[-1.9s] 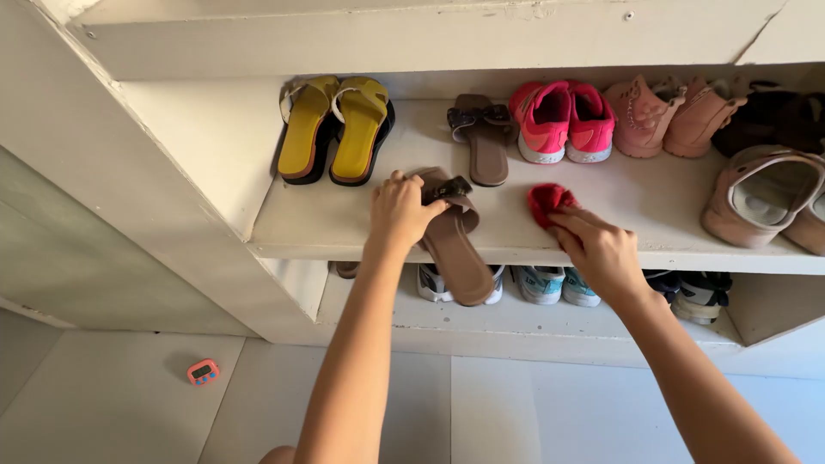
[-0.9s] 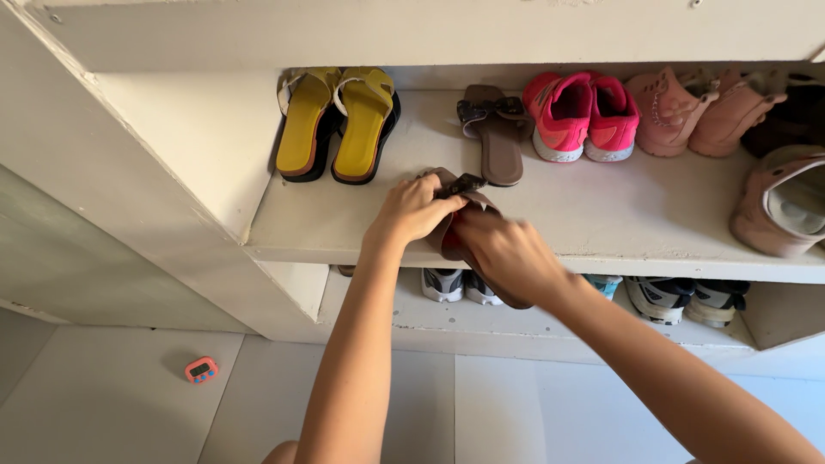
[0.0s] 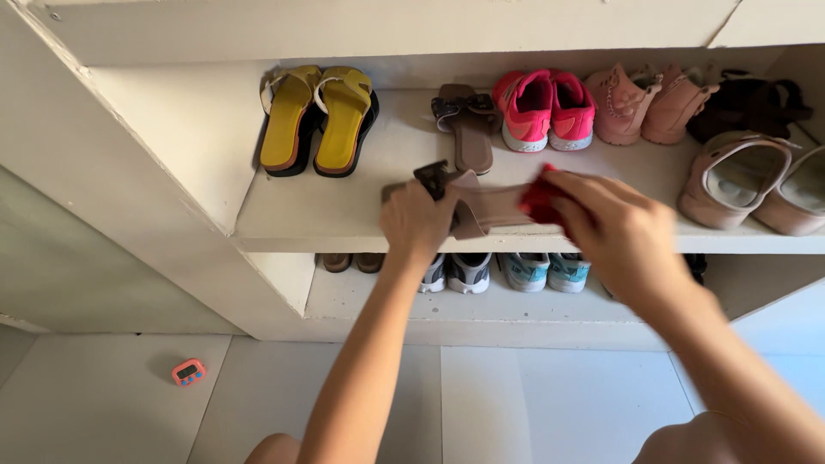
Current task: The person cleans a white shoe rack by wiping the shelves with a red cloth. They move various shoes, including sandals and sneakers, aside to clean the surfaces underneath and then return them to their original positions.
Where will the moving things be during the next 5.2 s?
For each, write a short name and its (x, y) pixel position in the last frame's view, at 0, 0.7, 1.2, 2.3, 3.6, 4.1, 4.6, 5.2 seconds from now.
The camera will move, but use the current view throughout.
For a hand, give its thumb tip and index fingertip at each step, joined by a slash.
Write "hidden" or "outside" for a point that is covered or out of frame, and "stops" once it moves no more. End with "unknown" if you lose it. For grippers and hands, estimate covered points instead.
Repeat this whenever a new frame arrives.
red cloth: (543, 200) (554, 194) (489, 201) (485, 188) (460, 201) (472, 227) (500, 182) (475, 126)
brown sandal with bow: (480, 208) (431, 232) (427, 236) (445, 202) (469, 206) (446, 202) (393, 190) (380, 184)
brown sandal with bow: (467, 128) (467, 128) (452, 132) (640, 215) stops
left hand: (455, 189)/(432, 208) (404, 190)/(375, 188) (402, 196)/(379, 188) (428, 196)/(421, 214) (444, 212)/(438, 190) (431, 201)/(427, 181) (400, 186)/(374, 174) (401, 176)/(390, 171)
right hand: (566, 211)/(559, 184) (555, 179)/(571, 189) (451, 171)/(491, 162) (447, 205)/(439, 194) (476, 217)/(471, 190) (489, 229)/(483, 208) (464, 196)/(475, 164) (446, 128)/(461, 118)

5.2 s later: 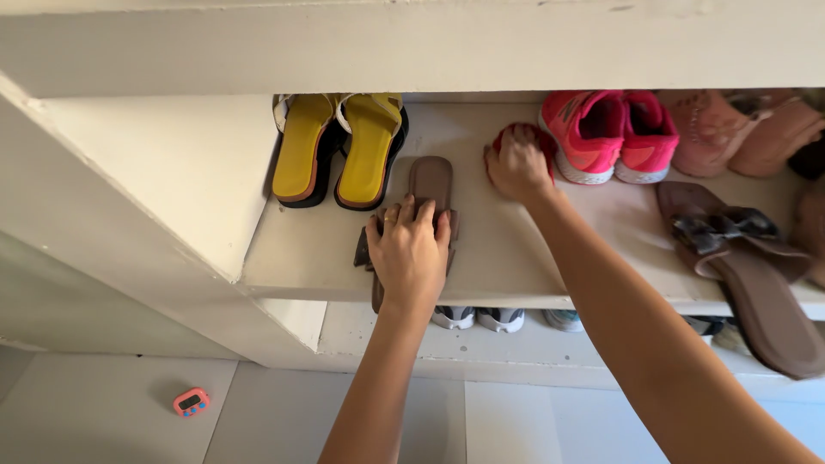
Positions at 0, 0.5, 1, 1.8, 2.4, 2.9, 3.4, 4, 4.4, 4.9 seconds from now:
red cloth: (521, 147) (434, 134) (456, 141) (439, 134) (512, 124) (535, 205) (512, 244) (448, 268) (576, 283) (583, 283)
brown sandal with bow: (416, 222) (418, 222) (421, 229) (422, 228) (418, 228) (413, 226) (408, 231) (412, 250) (480, 193) (446, 185)
left hand: (443, 215)/(429, 206) (438, 218)/(427, 208) (439, 221)/(428, 212) (442, 220)/(430, 210) (436, 216)/(425, 208) (435, 215)/(425, 207) (434, 216)/(420, 208) (396, 126)/(383, 191) (435, 126)/(424, 134) (464, 242)/(442, 204)
right hand: (488, 149)/(505, 137) (423, 149)/(415, 134) (456, 155)/(445, 144) (456, 150)/(427, 148) (486, 136)/(484, 126) (531, 242)/(512, 221) (521, 295)/(494, 276) (396, 303)/(389, 291) (550, 317)/(547, 296) (558, 317)/(555, 297)

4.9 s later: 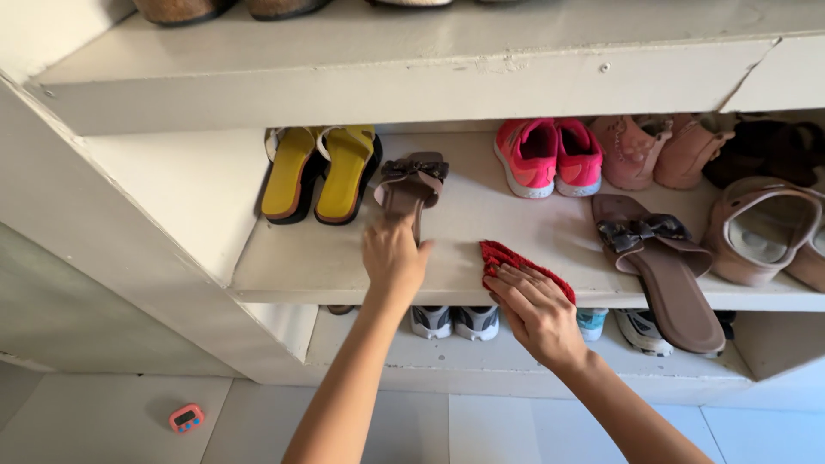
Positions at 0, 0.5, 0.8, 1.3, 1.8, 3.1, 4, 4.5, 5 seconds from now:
red cloth: (521, 268) (519, 264) (516, 242) (301, 256) (481, 275) (533, 230) (513, 231) (469, 146) (467, 173)
brown sandal with bow: (407, 196) (404, 173) stops
left hand: (429, 244)/(409, 213) (421, 206)/(408, 195) (346, 215)/(338, 211) (235, 267)/(237, 260) (340, 243)/(328, 236) (520, 187)/(523, 185) (392, 211)/(381, 195) (371, 225)/(358, 217) (413, 228)/(409, 210)
right hand: (499, 295)/(493, 277) (501, 292)/(491, 273) (503, 255)/(493, 242) (268, 287)/(259, 263) (460, 301)/(451, 265) (560, 205)/(563, 189) (512, 267)/(496, 242) (451, 158)/(456, 137) (461, 194)/(460, 165)

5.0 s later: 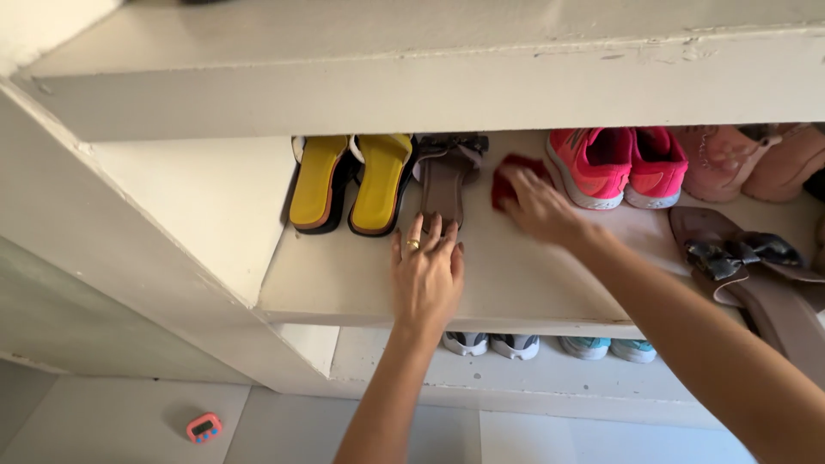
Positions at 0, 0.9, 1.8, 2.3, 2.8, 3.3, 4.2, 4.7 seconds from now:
red cloth: (514, 179) (537, 267) (538, 289) (649, 457) (787, 377) (595, 320) (606, 274) (590, 284)
brown sandal with bow: (754, 286) (754, 286) (754, 286) (743, 296) (566, 289) (539, 254) (546, 264) (541, 266)
left hand: (457, 248)/(452, 225) (422, 228)/(412, 208) (493, 240)/(485, 226) outside/(757, 375) (635, 335)/(606, 383) (529, 249)/(486, 218) (527, 239)/(493, 231) (526, 242)/(486, 218)
right hand: (507, 204)/(506, 170) (529, 303)/(517, 267) (523, 330)/(507, 307) (624, 454)/(620, 419) (807, 379)/(816, 346) (594, 363)/(585, 312) (542, 280)/(533, 261) (558, 297)/(548, 272)

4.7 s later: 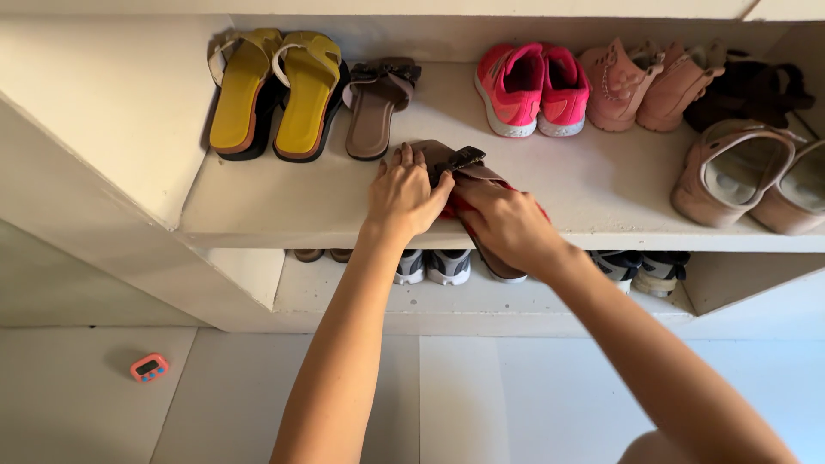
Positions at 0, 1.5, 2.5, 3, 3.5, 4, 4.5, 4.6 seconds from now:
red cloth: (496, 206) (539, 179) (534, 161) (544, 173) (518, 174) (523, 159) (523, 156) (519, 178)
brown sandal with bow: (469, 201) (450, 213) (444, 213) (446, 215) (445, 216) (449, 206) (445, 210) (444, 216)
left hand: (445, 173)/(412, 153) (499, 212)/(469, 160) (497, 209)/(469, 160) stops
right hand: (468, 219)/(461, 198) (518, 194)/(511, 172) (532, 174)/(517, 158) (533, 186)/(516, 169) (514, 182)/(506, 166) (524, 162)/(519, 149) (515, 171)/(508, 157) (519, 193)/(512, 179)

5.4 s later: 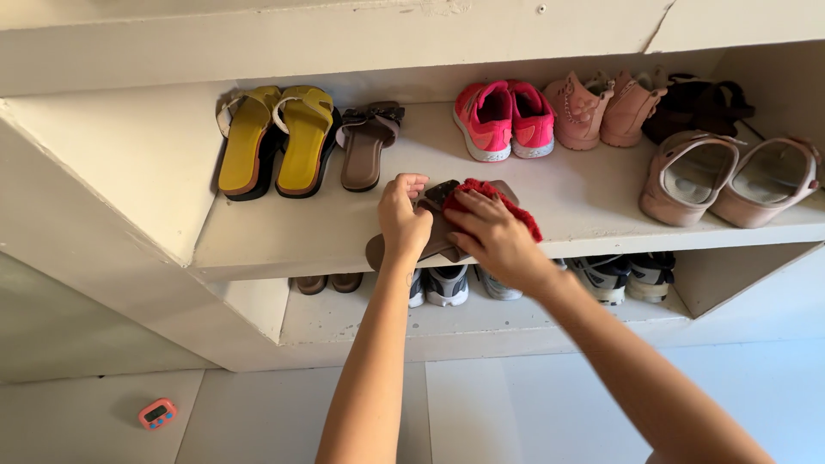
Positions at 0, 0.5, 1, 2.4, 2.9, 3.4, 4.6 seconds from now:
red cloth: (495, 208) (469, 236) (505, 238) (499, 226) (479, 253) (551, 201) (556, 211)
brown sandal with bow: (438, 226) (435, 223) (466, 230) (465, 228) (466, 225) (456, 217) (419, 153)
left hand: (418, 210)/(421, 181) (422, 202)/(427, 184) (439, 207)/(427, 194) (453, 192)/(430, 209) (446, 185)/(429, 204) (495, 269)/(489, 251) (412, 193)/(386, 162)
right hand: (479, 237)/(451, 218) (486, 280)/(467, 240) (519, 247)/(515, 215) (459, 240)/(453, 211) (467, 276)/(448, 253) (541, 192)/(536, 170) (525, 211)/(544, 187)

